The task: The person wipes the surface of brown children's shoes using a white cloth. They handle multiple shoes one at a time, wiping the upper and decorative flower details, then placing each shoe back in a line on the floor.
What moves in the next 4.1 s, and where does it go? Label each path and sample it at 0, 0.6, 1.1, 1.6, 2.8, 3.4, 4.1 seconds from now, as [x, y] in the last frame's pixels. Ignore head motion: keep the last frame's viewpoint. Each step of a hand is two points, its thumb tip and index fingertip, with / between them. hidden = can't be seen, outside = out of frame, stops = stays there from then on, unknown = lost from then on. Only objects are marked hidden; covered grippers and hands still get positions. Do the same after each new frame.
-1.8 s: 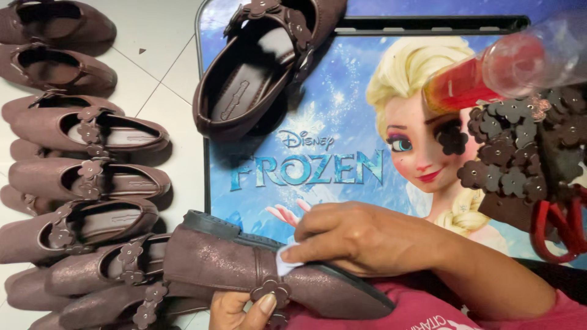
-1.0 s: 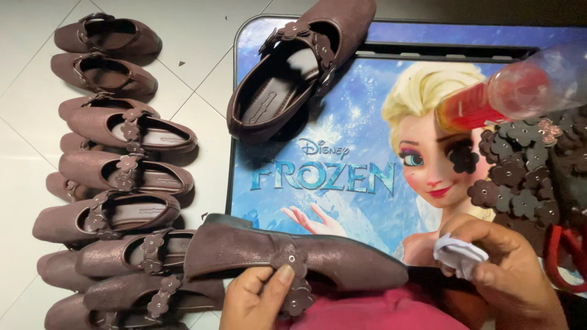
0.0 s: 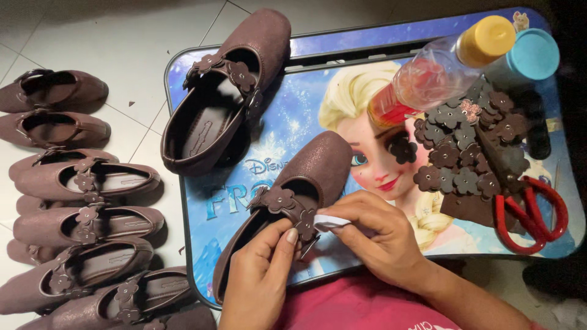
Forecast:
brown shoe with flower strap: [286, 211] [283, 209] [285, 208] [284, 204] [282, 213] [262, 216] [261, 214]
white cloth: [330, 222] [312, 228] [332, 224] [298, 238] [321, 252] [340, 208] [312, 199]
left hand: [291, 234]/[298, 223] [280, 230]/[289, 223] [302, 245]/[292, 230] [280, 227]/[286, 236] [245, 294]/[187, 231] [233, 294]/[218, 251] [233, 292]/[220, 249]
right hand: [336, 226]/[324, 213] [321, 243]/[308, 226] [339, 232]/[329, 221] [316, 252]/[302, 235] [336, 253]/[319, 248] [343, 217]/[335, 207] [319, 215]/[311, 195]

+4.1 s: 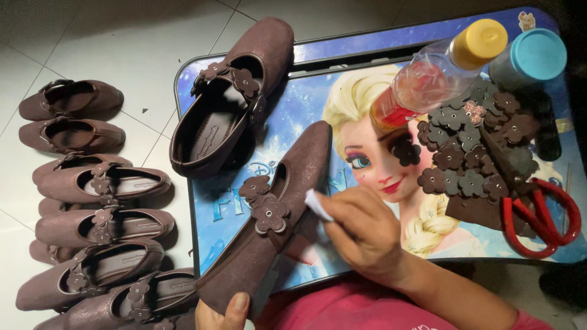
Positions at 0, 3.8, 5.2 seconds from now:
white cloth: [318, 204] [508, 215] [373, 263]
right hand: [325, 220]/[317, 200] [529, 224]/[527, 203] [390, 290]/[385, 278]

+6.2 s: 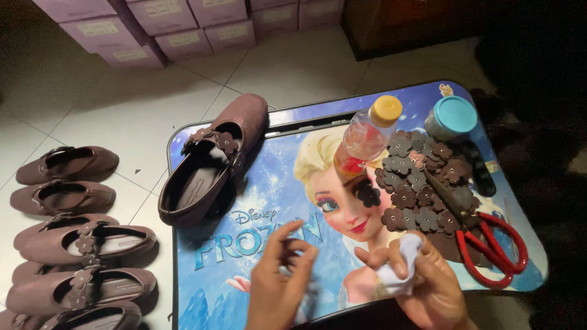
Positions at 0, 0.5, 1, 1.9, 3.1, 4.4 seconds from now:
brown shoe with flower strap: [213, 158] [213, 158] [212, 165] [235, 214] [240, 262] [247, 299]
white cloth: [400, 266] [449, 136] [391, 110] [510, 106] [297, 241] [281, 302]
plastic bottle with yellow cap and red label: [365, 138] [365, 138] [365, 138] [419, 126] [367, 147] [367, 147]
left hand: [312, 254]/[297, 228] [202, 215]/[145, 197] [210, 219]/[148, 197] [204, 270]/[169, 231] [229, 262]/[218, 239] outside/[251, 308]
right hand: [420, 257]/[402, 254] [447, 140]/[433, 123] [386, 128]/[390, 102] [491, 94]/[499, 99] [316, 258]/[301, 233] [291, 313]/[275, 292]

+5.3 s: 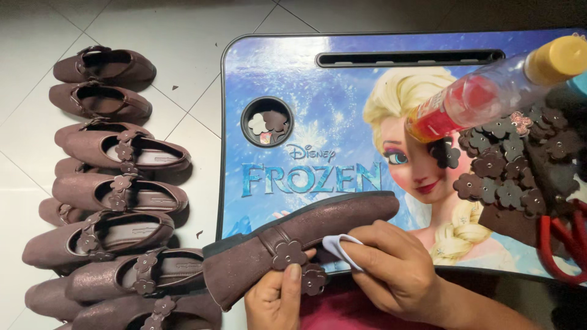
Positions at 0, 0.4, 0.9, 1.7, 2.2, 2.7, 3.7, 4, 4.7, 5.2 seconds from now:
brown shoe with flower strap: [293, 243] [291, 240] [295, 238] [303, 227] [306, 223] [305, 220] [316, 212] [318, 208] [311, 210] [301, 210]
white cloth: [341, 249] [291, 241] [331, 253] [313, 241] [342, 254] [387, 205] [325, 273] [316, 222] [324, 264] [329, 240]
left hand: [295, 266]/[305, 260] [298, 267]/[303, 269] [306, 276]/[307, 248] [272, 242]/[295, 220] [320, 262]/[306, 237] [309, 259]/[303, 243] [272, 230]/[300, 220] [266, 235]/[299, 224] [308, 243]/[305, 222] [300, 240]/[295, 228]
right hand: [349, 266]/[336, 245] [311, 272]/[293, 236] [341, 267]/[330, 248] [340, 257]/[322, 236] [350, 258]/[341, 244] [391, 221]/[383, 203] [341, 280]/[327, 265] [331, 243]/[325, 228] [343, 288]/[342, 277] [341, 259]/[340, 248]

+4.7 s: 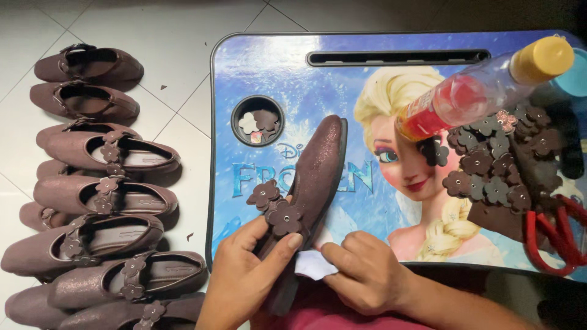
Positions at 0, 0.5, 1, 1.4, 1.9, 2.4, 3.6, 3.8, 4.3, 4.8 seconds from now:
brown shoe with flower strap: [301, 211] [291, 211] [292, 206] [268, 224] [267, 223] [269, 258] [255, 260] [282, 266] [288, 254] [304, 233]
white cloth: [315, 265] [320, 240] [357, 138] [372, 182] [376, 199] [386, 193] [376, 245] [423, 218] [247, 256] [412, 205]
left hand: [298, 244]/[295, 223] [290, 241]/[285, 229] [282, 252]/[273, 240] [278, 279]/[265, 234] [159, 228]/[166, 193] [236, 294]/[140, 267] [155, 277]/[136, 232] [100, 318]/[71, 253] [146, 293]/[213, 218] [228, 252]/[185, 202]
right hand: [334, 289]/[332, 277] [332, 259]/[330, 249] [365, 166]/[352, 137] [381, 201]/[367, 173] [382, 227]/[374, 199] [392, 217]/[377, 189] [382, 258]/[375, 236] [427, 236]/[412, 213] [298, 287]/[262, 262] [414, 205]/[406, 198]

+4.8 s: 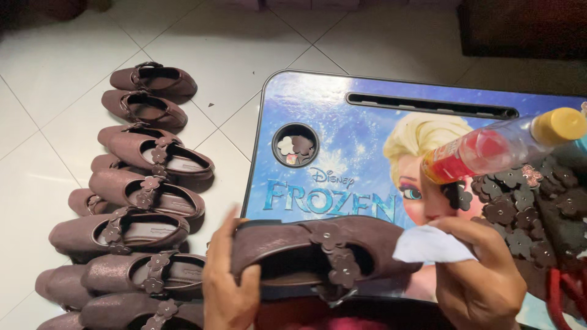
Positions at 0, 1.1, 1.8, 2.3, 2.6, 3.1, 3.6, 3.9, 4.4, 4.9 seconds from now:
brown shoe with flower strap: [323, 257] [241, 259] [310, 238] [335, 227] [339, 226] [334, 222] [317, 230] [323, 237] [319, 235] [302, 240]
white cloth: [431, 246] [403, 268] [428, 262] [443, 279] [437, 250] [436, 282] outside [580, 157] outside outside
plastic bottle with yellow cap and red label: [497, 147] [497, 147] [497, 147] [497, 147] [497, 147] [497, 147] [500, 151] [491, 156] [548, 184] [499, 157]
left hand: [250, 263]/[222, 210] [147, 229]/[130, 188] [317, 203]/[355, 190] [421, 283]/[420, 257] [428, 277]/[431, 262] [400, 257]/[395, 252] [336, 250]/[329, 236] [341, 242]/[328, 221] [358, 238]/[336, 216] [305, 217]/[318, 209]
right hand: [433, 247]/[426, 239] [410, 291]/[387, 266] [426, 272]/[424, 234] [422, 297]/[428, 268] [440, 299]/[480, 252] [435, 279]/[463, 259] [553, 150]/[586, 122] [512, 169]/[563, 135] outside [558, 148]/outside

